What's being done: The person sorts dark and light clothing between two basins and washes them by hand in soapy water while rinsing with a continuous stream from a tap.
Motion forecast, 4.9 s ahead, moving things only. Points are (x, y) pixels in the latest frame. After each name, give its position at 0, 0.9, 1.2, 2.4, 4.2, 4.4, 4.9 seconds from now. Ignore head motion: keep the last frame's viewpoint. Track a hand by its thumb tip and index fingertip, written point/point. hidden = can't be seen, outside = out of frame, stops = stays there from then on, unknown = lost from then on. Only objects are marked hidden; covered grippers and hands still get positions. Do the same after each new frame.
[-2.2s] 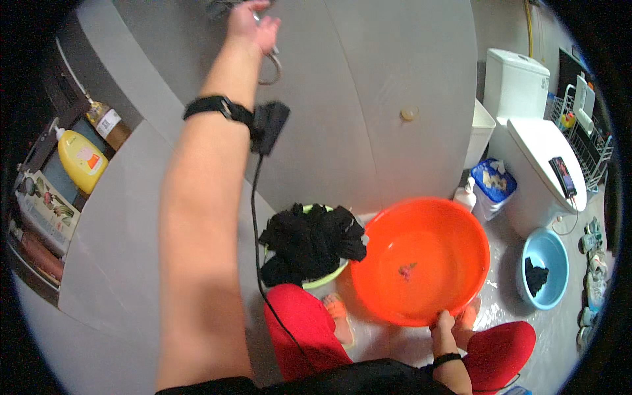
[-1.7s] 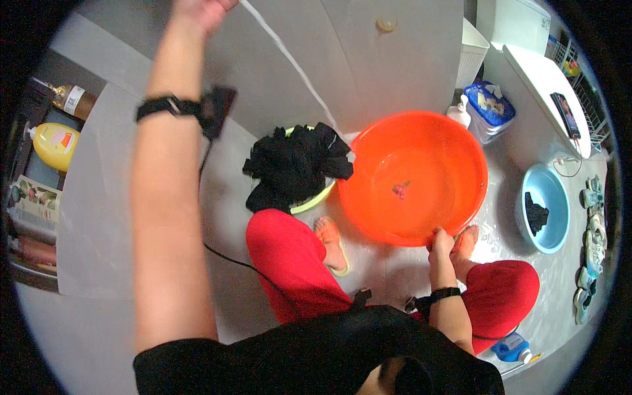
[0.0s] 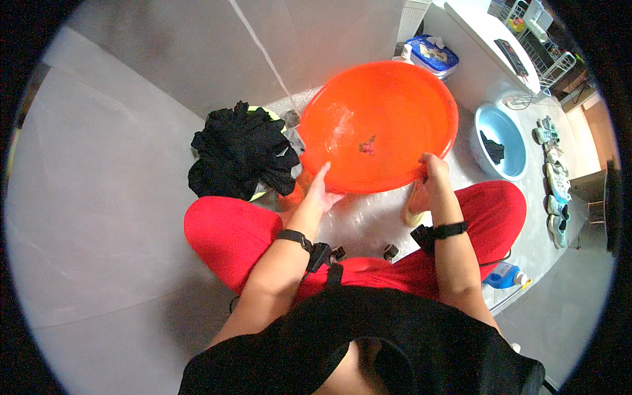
orange plastic basin: (376, 127) (390, 96) (397, 125) (363, 132) (350, 118) stops
thin black garment: (267, 153) (267, 153) (267, 153) (267, 153) (227, 91) (278, 56) (359, 122)
left hand: (329, 162)/(331, 172) (351, 165)/(356, 161) (380, 189)/(386, 186) (336, 179)/(332, 181) unknown
right hand: (421, 155)/(422, 157) (455, 120)/(456, 132) (423, 80)/(433, 90) (419, 161)/(420, 161) (222, 70)/(224, 70) outside (384, 76)/(383, 68)

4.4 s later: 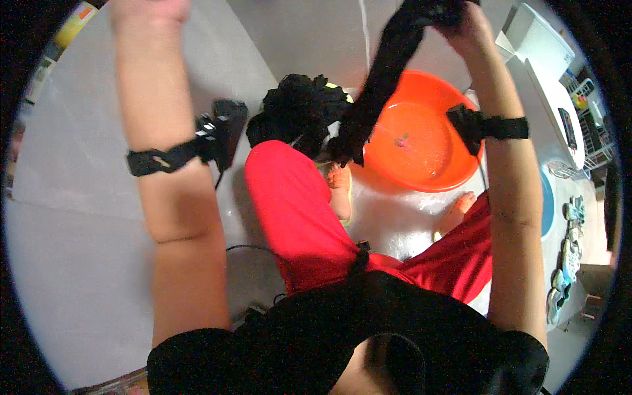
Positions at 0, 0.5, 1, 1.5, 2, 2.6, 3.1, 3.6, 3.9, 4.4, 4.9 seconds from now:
thin black garment: (397, 49) (430, 136) (419, 148) (419, 148) (419, 148) (419, 148) (419, 148) (419, 148) (419, 148) (419, 148) hidden
black garment: (286, 118) (286, 118) (286, 118) (299, 113) (270, 101) (399, 86) (410, 142) stops
gray and black clothes bundle: (354, 125) (354, 125) (354, 125) (354, 125) (354, 125) (354, 125) (354, 125) (354, 125) (335, 112) (344, 59) (455, 84)
right hand: outside (466, 105)/(467, 98) (456, 121)/(457, 107) (440, 144)/(440, 133) (430, 141)/(431, 131) (456, 128)/(457, 117) (456, 134)/(455, 121) (430, 151)/(430, 140) (423, 149)/(423, 138) (420, 148)/(422, 129) (464, 121)/(472, 99)

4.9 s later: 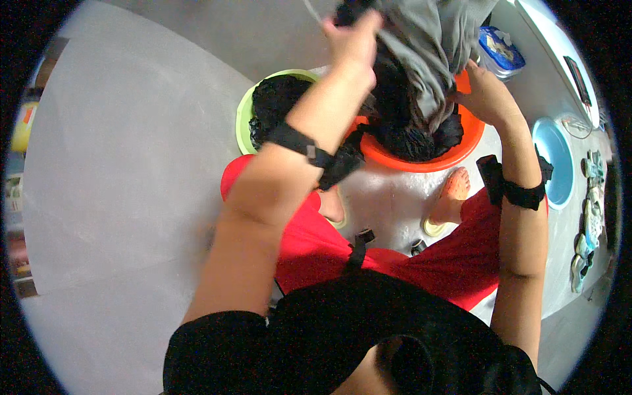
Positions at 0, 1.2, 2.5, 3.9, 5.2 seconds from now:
gray and black clothes bundle: (420, 54) (420, 113) (380, 128) stops
black drawstring garment: (276, 107) (276, 107) (291, 107) (427, 108) (435, 111)
left hand: (381, 20)/(348, 16) (384, 154)/(390, 145) (305, 111)/(288, 102) (314, 114)/(308, 113) (345, 125)/(331, 117)
right hand: (450, 92)/(456, 62) (439, 127)/(437, 102) (424, 147)/(425, 123) (429, 146)/(431, 122) (435, 150)/(435, 125)

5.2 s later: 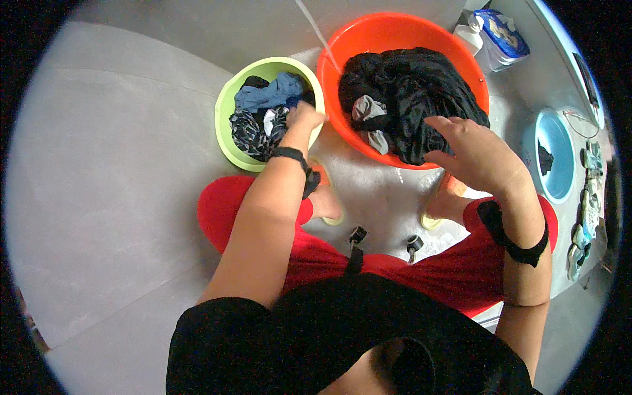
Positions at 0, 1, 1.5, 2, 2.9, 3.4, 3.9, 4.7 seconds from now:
gray-blue garment: (269, 93) (281, 107) (302, 37) (408, 73) (417, 70) stops
black and white patterned clothes bundle: (255, 131) (255, 131) (255, 131) (255, 131) (227, 114) (300, 52) outside (405, 104)
left hand: (327, 116)/(310, 108) (285, 118)/(277, 106) (272, 44)/(289, 29) (283, 87)/(265, 78) (217, 103)/(215, 97) unknown
right hand: (436, 158)/(435, 126) (413, 161)/(407, 132) (349, 87)/(357, 50) (434, 80)/(438, 85) (416, 122)/(411, 101) (402, 107)/(406, 54) (392, 26)/(368, 32) (421, 117)/(420, 92)

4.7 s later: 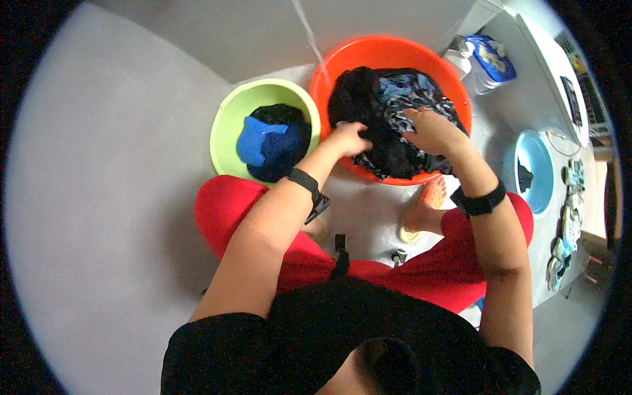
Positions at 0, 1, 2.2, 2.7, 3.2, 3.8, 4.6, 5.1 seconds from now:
black and white patterned clothes bundle: (395, 123) (376, 157) stops
bright blue and navy garment: (271, 144) (279, 143) (397, 118) (391, 121) stops
black and cream clothes bundle: (280, 116) (280, 116) (280, 116) (280, 116) (269, 134) (271, 127) (340, 93) (437, 61)
left hand: (369, 145)/(363, 124) (265, 146)/(259, 138) (390, 119)/(386, 110) (303, 111)/(300, 106) (299, 150)/(278, 126) (261, 121)/(262, 121) unknown
right hand: (409, 137)/(410, 114) (394, 152)/(390, 131) (439, 122)/(446, 104) (421, 144)/(423, 119) (404, 161)/(401, 136) (403, 162)/(404, 141) (410, 150)/(407, 121) (419, 155)/(418, 128)

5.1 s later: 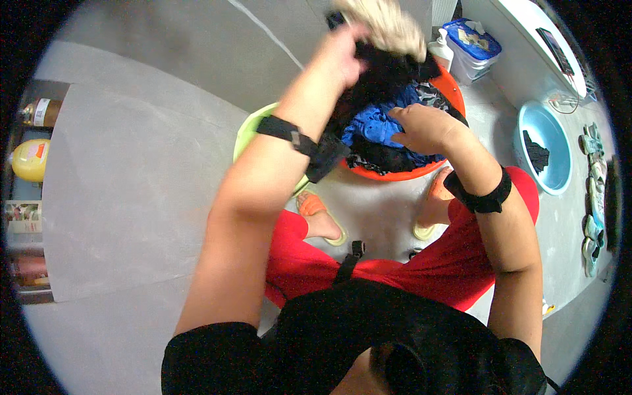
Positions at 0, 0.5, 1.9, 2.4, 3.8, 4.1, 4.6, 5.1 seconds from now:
light green plastic basin: (272, 148) (272, 148) (258, 119) (288, 95) (261, 116) (214, 115) (207, 117) (258, 116)
black and cream clothes bundle: (383, 49) (387, 92) (375, 93) stops
left hand: (372, 31)/(379, 29) (334, 133)/(324, 117) (276, 147)/(271, 147) (286, 138)/(280, 135) (235, 147)/(238, 143) (214, 150)/(212, 150) (210, 149)/(204, 149) (236, 146)/(236, 144)
right hand: (403, 139)/(401, 117) (400, 159)/(398, 137) (390, 160)/(386, 140) (394, 153)/(395, 139) (384, 158)/(387, 148) stops

